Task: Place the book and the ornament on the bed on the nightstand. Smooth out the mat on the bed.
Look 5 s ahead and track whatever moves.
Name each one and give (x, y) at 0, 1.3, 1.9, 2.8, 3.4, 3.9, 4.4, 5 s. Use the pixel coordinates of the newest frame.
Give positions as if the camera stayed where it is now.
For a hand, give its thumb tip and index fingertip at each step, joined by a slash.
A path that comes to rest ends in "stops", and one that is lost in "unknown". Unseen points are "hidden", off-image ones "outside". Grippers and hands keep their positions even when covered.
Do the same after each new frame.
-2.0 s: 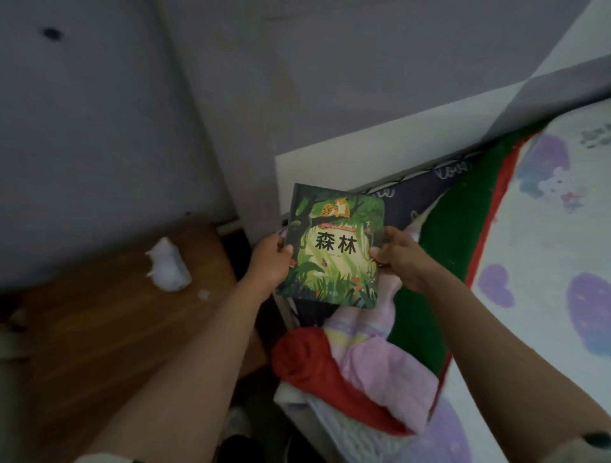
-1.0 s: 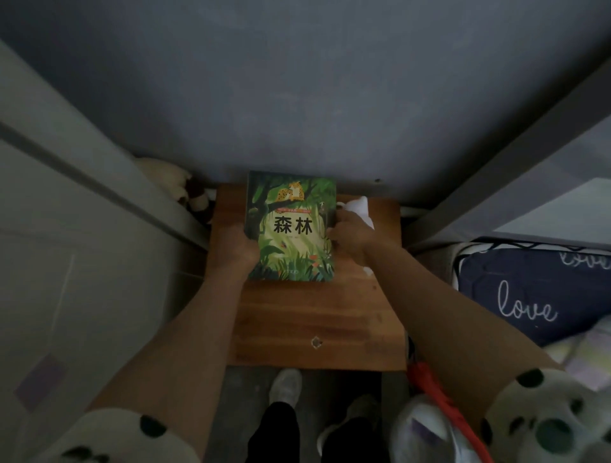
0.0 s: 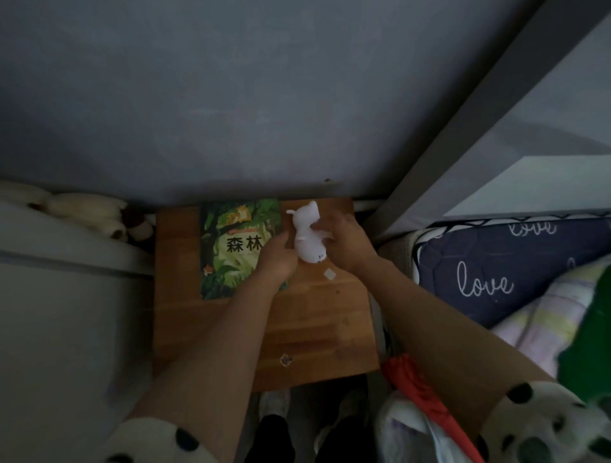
green quilt with pink backing: (578, 334) (578, 334) (546, 324) (541, 263) (530, 253) (530, 261) (546, 265) (528, 253)
left hand: (297, 247)/(304, 235) (497, 283)/(503, 276) (607, 377)/(591, 344) (567, 253)/(570, 237) (524, 236)/(545, 208) (496, 261)/(520, 225) (492, 257)/(507, 243) (477, 272)/(501, 233)
right hand: (325, 238)/(315, 223) (558, 312)/(539, 294) outside outside (559, 256)/(578, 215) (554, 248)/(544, 213) (577, 250)/(565, 225) (511, 255)/(543, 216)

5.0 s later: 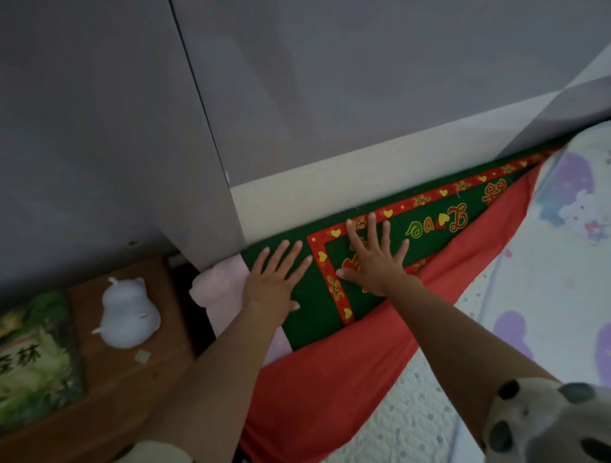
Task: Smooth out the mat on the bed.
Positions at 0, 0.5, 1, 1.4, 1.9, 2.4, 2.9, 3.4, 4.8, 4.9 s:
green quilt with pink backing: (358, 258) (520, 154) stops
red bed sheet: (348, 368) (348, 368) (390, 325) (391, 319) (381, 288) (335, 280) (317, 301) (304, 301) (305, 310) (305, 312)
left hand: (304, 298)/(311, 251) (303, 297)/(313, 246) (412, 361)/(419, 335) (396, 340)/(401, 336) (355, 271)/(364, 253) (274, 256)/(282, 241) (239, 270)/(240, 266) (215, 277)/(213, 276) (255, 289)/(219, 271) (255, 290)/(221, 273)
right hand: (334, 269)/(351, 219) (360, 251)/(369, 220) (458, 338)/(482, 344) (473, 327)/(501, 323) (432, 220)/(447, 216) (379, 210)/(384, 194) (350, 232)/(339, 216) (348, 222)/(349, 219) (306, 252)/(320, 224) (305, 256)/(319, 225)

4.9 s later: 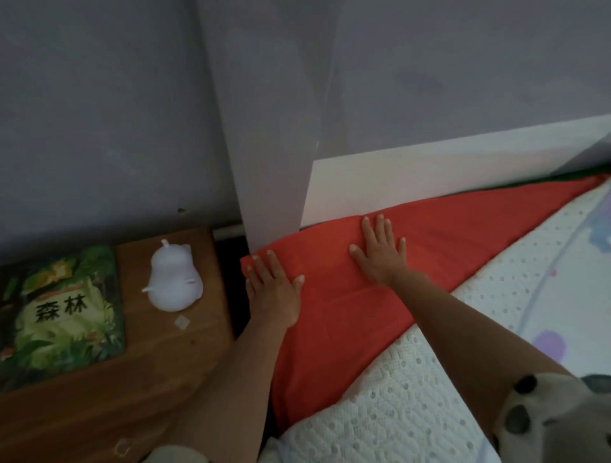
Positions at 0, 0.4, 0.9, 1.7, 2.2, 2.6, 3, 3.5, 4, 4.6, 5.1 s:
red bed sheet: (344, 301) (385, 265) (385, 265) (528, 211) (545, 198) (527, 203) (529, 206) (278, 262) stops
white strawberry-print mat: (535, 325) (535, 325) (535, 325) (535, 325) (535, 325) (535, 325) (535, 325) outside outside outside outside
left hand: (299, 272)/(265, 251) (362, 258)/(337, 224) (535, 261)/(543, 234) (539, 195)/(566, 184) (536, 191)/(538, 195) (529, 193)/(515, 196) (528, 195)/(511, 201) (542, 246)/(546, 243) (528, 214)/(501, 195) (470, 246)/(458, 227) (422, 279)/(381, 260)
right hand: (350, 245)/(366, 217) (415, 239)/(421, 217) (600, 249)/(584, 250) (589, 175)/(579, 186) (593, 180)/(582, 183) (568, 184)/(577, 179) (574, 187)/(576, 172) (555, 234)/(551, 236) (524, 196)/(518, 179) (497, 213)/(476, 207) (432, 222)/(416, 240)

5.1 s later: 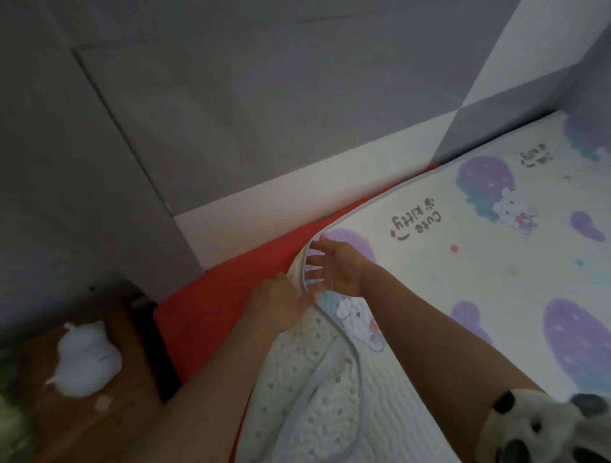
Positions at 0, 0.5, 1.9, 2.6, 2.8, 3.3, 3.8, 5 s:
white strawberry-print mat: (458, 286) (412, 312) (337, 377) (304, 355) (299, 349) (321, 349) (323, 355) (531, 253)
left hand: (316, 290)/(284, 283) (291, 296)/(278, 304) (170, 306)/(172, 305) (152, 311)/(155, 314) (154, 298)/(158, 302) (191, 315)/(167, 316) (187, 304)/(182, 313) (415, 217)/(421, 201)
right hand: (314, 238)/(301, 258) (293, 234)/(280, 254) (181, 405)/(166, 393) (274, 258)/(271, 247) (280, 244)/(278, 242) (244, 308)/(247, 281) (246, 319)/(239, 282) (478, 195)/(480, 200)

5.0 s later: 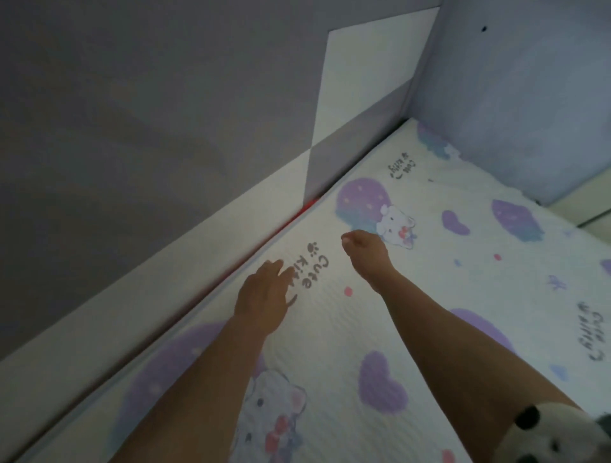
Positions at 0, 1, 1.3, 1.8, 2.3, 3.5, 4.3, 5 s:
white strawberry-print mat: (411, 305) (370, 253) (367, 246) (365, 249) outside stops
left hand: (287, 291)/(291, 266) (291, 254)/(300, 247) (292, 253)/(302, 244) (291, 250)/(299, 237) (290, 253)/(296, 238) (236, 400)/(244, 365) outside outside
right hand: (348, 245)/(349, 255) (321, 193)/(331, 200) (327, 190)/(333, 199) (328, 197)/(328, 199) (320, 208)/(327, 195) (288, 385)/(293, 344) outside outside

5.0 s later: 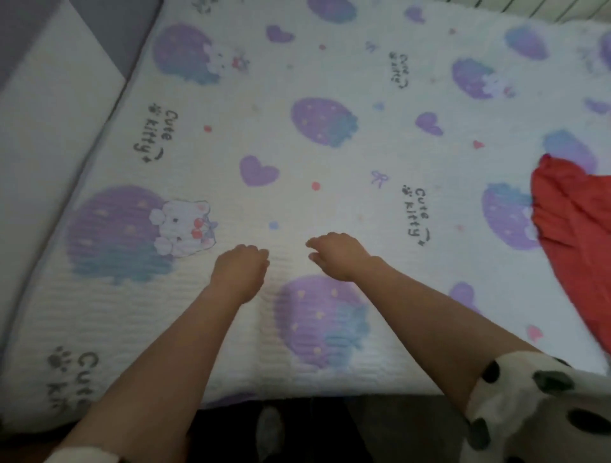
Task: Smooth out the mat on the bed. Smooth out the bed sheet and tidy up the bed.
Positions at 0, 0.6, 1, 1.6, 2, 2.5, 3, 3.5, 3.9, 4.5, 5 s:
red bed sheet: (578, 229) (578, 229) (578, 229) (578, 229) (578, 229) (578, 229) (584, 216) outside outside outside outside
left hand: (267, 254)/(262, 253) (551, 232)/(513, 233) outside outside outside outside outside outside outside outside outside
right hand: (310, 251)/(310, 243) (597, 249)/(603, 271) outside outside outside outside outside outside outside outside outside

